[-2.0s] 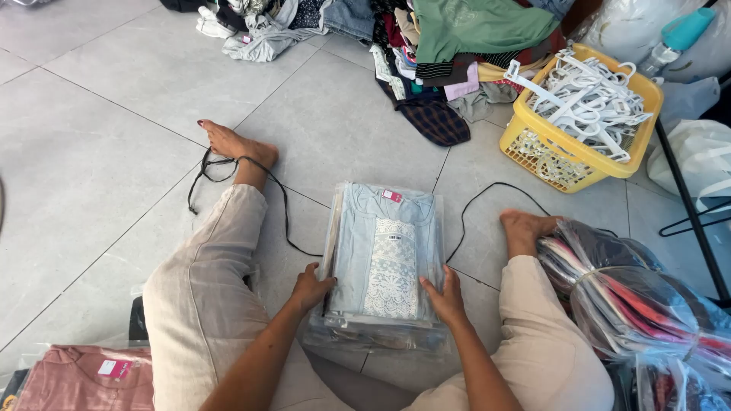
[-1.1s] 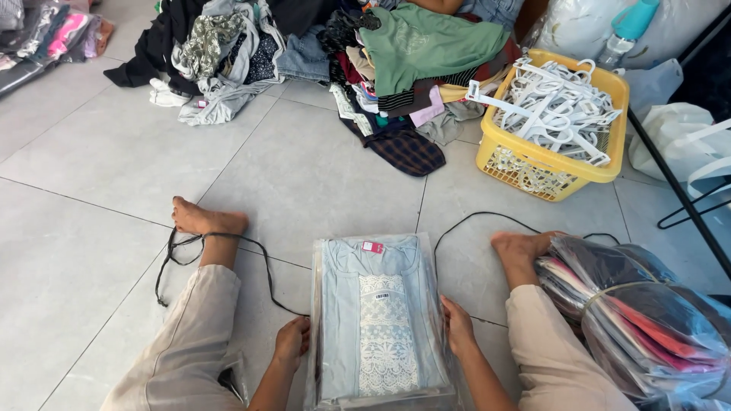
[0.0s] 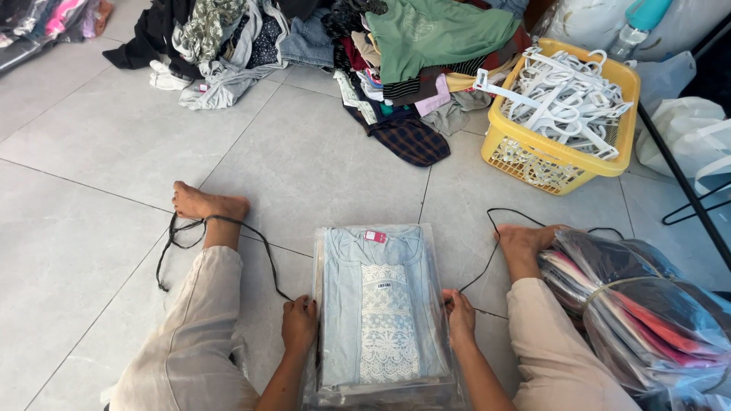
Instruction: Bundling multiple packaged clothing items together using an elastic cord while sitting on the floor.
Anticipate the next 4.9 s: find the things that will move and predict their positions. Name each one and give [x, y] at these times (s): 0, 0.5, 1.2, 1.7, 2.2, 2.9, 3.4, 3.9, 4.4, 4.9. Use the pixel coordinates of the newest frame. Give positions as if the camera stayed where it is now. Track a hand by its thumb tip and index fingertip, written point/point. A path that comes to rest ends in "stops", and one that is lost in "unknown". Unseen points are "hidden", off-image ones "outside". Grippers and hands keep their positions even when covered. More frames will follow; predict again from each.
black elastic cord: [274, 272] [269, 278] [264, 272] [280, 275] [265, 280] [262, 282] [285, 273] [288, 271] [290, 271] [294, 267]
left hand: [313, 303]/[307, 299] [293, 322]/[295, 319] [303, 303]/[304, 301] [318, 301]/[320, 298] [306, 307]/[308, 305] [300, 310]/[304, 301] [303, 315]/[306, 311] [317, 316]/[312, 303] [311, 313]/[313, 306] [317, 306]/[320, 298]
right hand: [455, 292]/[442, 293] [457, 292]/[444, 292] [455, 295]/[442, 294] [453, 292]/[443, 304] [460, 293]/[447, 300] [474, 287]/[462, 289] [453, 301]/[464, 302] [443, 310]/[443, 309] [442, 310]/[448, 318] [442, 311]/[451, 316]

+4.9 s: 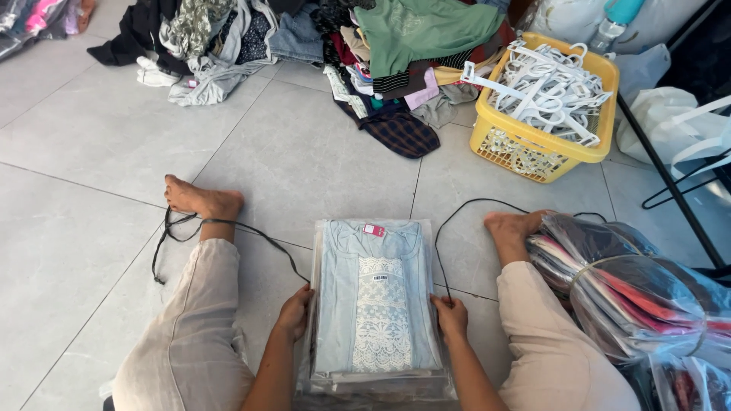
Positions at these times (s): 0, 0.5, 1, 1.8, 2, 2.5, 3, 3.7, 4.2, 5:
black elastic cord: [288, 256] [274, 261] [271, 262] [271, 264] [272, 264] [273, 265] [273, 262] [271, 262] [274, 262] [272, 251]
right hand: [432, 297]/[441, 301] [449, 295]/[444, 293] [443, 287]/[440, 285] [443, 283]/[439, 283] [443, 281]/[439, 281] [448, 274]/[448, 276] [447, 271]/[446, 271] [450, 293]/[438, 294] [453, 278]/[443, 275] [431, 263]/[462, 254]

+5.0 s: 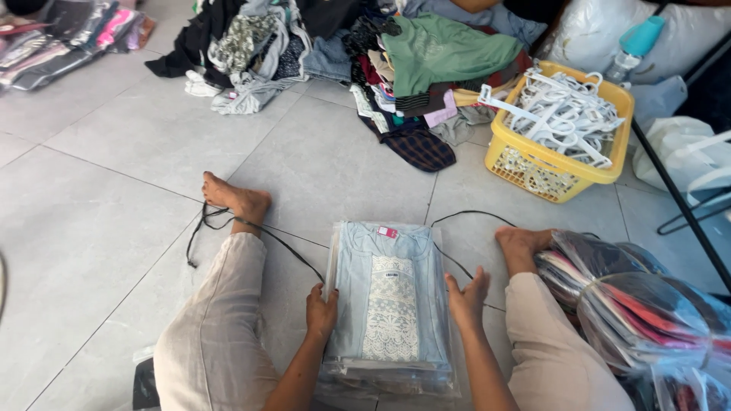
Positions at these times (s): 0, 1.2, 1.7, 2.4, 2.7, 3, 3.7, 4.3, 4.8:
stack of plastic-packaged clothes: [387, 301] [389, 295] [388, 298] [390, 289] [382, 287] [386, 288] [381, 295] stops
left hand: [334, 290]/[321, 286] [346, 303]/[335, 291] [342, 311]/[337, 308] [348, 313]/[343, 317] [344, 317]/[337, 325] [341, 315]/[339, 316] [340, 307]/[339, 313] [338, 324]/[329, 328] [335, 328]/[331, 326]
right hand: [449, 273]/[480, 266] [375, 318]/[381, 294] [377, 319]/[380, 296] [384, 314]/[386, 290] [381, 315]/[386, 290] [380, 311]/[385, 287] [346, 347]/[345, 313] [360, 330]/[347, 309] [393, 308]/[377, 293]

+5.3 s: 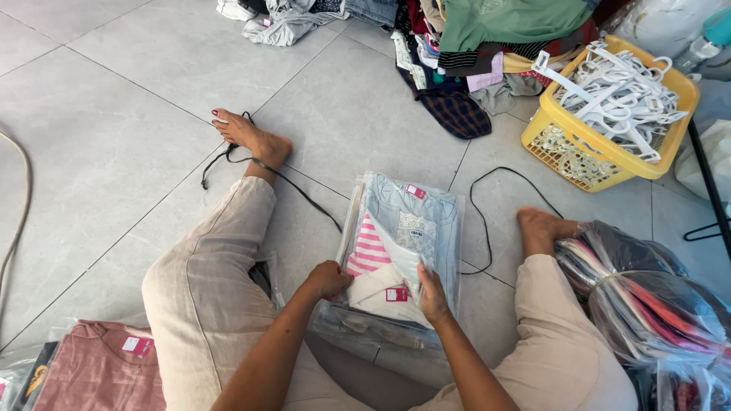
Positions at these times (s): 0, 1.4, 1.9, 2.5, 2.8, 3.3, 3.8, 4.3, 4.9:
left hand: [349, 281]/[341, 282] [340, 273]/[336, 271] [346, 290]/[333, 293] [353, 296]/[336, 286] [341, 296]/[336, 286] [340, 285]/[332, 262] [352, 275]/[346, 287] [359, 293]/[345, 280] [356, 298]/[345, 280]
right hand: [423, 269]/[405, 262] [374, 306]/[373, 274] [377, 312]/[372, 275] [372, 304]/[372, 276] [374, 305]/[371, 277] [384, 301]/[377, 274] [394, 293]/[384, 270] [390, 295]/[381, 270] [417, 275]/[401, 277]

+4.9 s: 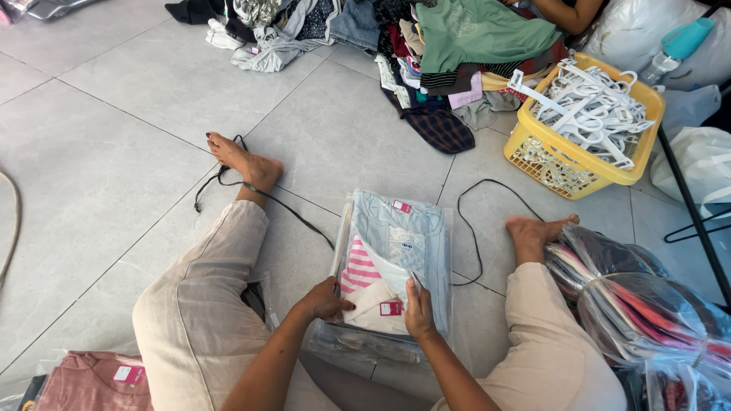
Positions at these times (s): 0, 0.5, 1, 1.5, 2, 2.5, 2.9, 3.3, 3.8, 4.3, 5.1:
left hand: [352, 309]/[341, 291] [351, 308]/[345, 289] [350, 308]/[342, 283] [352, 315]/[342, 277] [354, 314]/[345, 279] [357, 308]/[347, 277] [358, 309]/[343, 277] [357, 305]/[343, 269] [355, 303]/[357, 284] stops
right hand: [411, 282]/[395, 285] [369, 308]/[365, 284] [388, 295]/[378, 278] [395, 283]/[383, 285] [379, 303]/[376, 282] [380, 299]/[377, 280] [428, 264]/[412, 278] [386, 291]/[379, 280] [421, 278]/[410, 277] [402, 277]/[404, 265] [386, 289]/[383, 264]

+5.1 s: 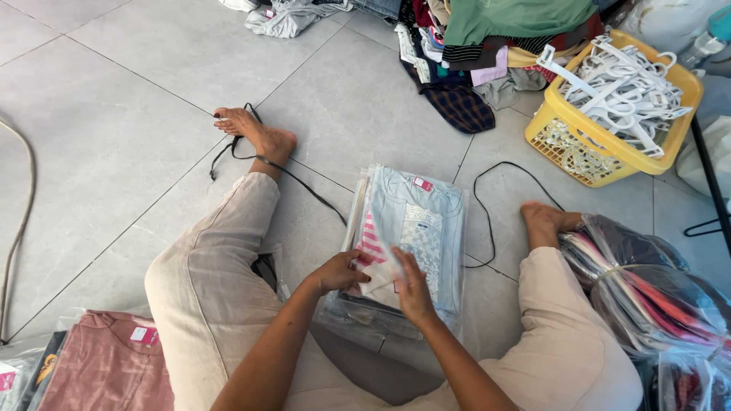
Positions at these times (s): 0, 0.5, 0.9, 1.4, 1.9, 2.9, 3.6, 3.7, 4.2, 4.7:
left hand: [368, 280]/[368, 267] [369, 269]/[376, 252] [350, 273]/[338, 269] [349, 289]/[342, 293] [356, 256]/[356, 268] [361, 269]/[358, 277] [344, 274]/[335, 279] [352, 268]/[346, 273] [352, 261]/[352, 269] [340, 273]/[330, 279]
right hand: [396, 273]/[394, 248] [373, 290]/[383, 256] [392, 276]/[393, 253] [377, 286]/[382, 257] [381, 284]/[384, 258] [373, 293]/[382, 257] [385, 281]/[392, 252] [384, 283]/[390, 252] stops

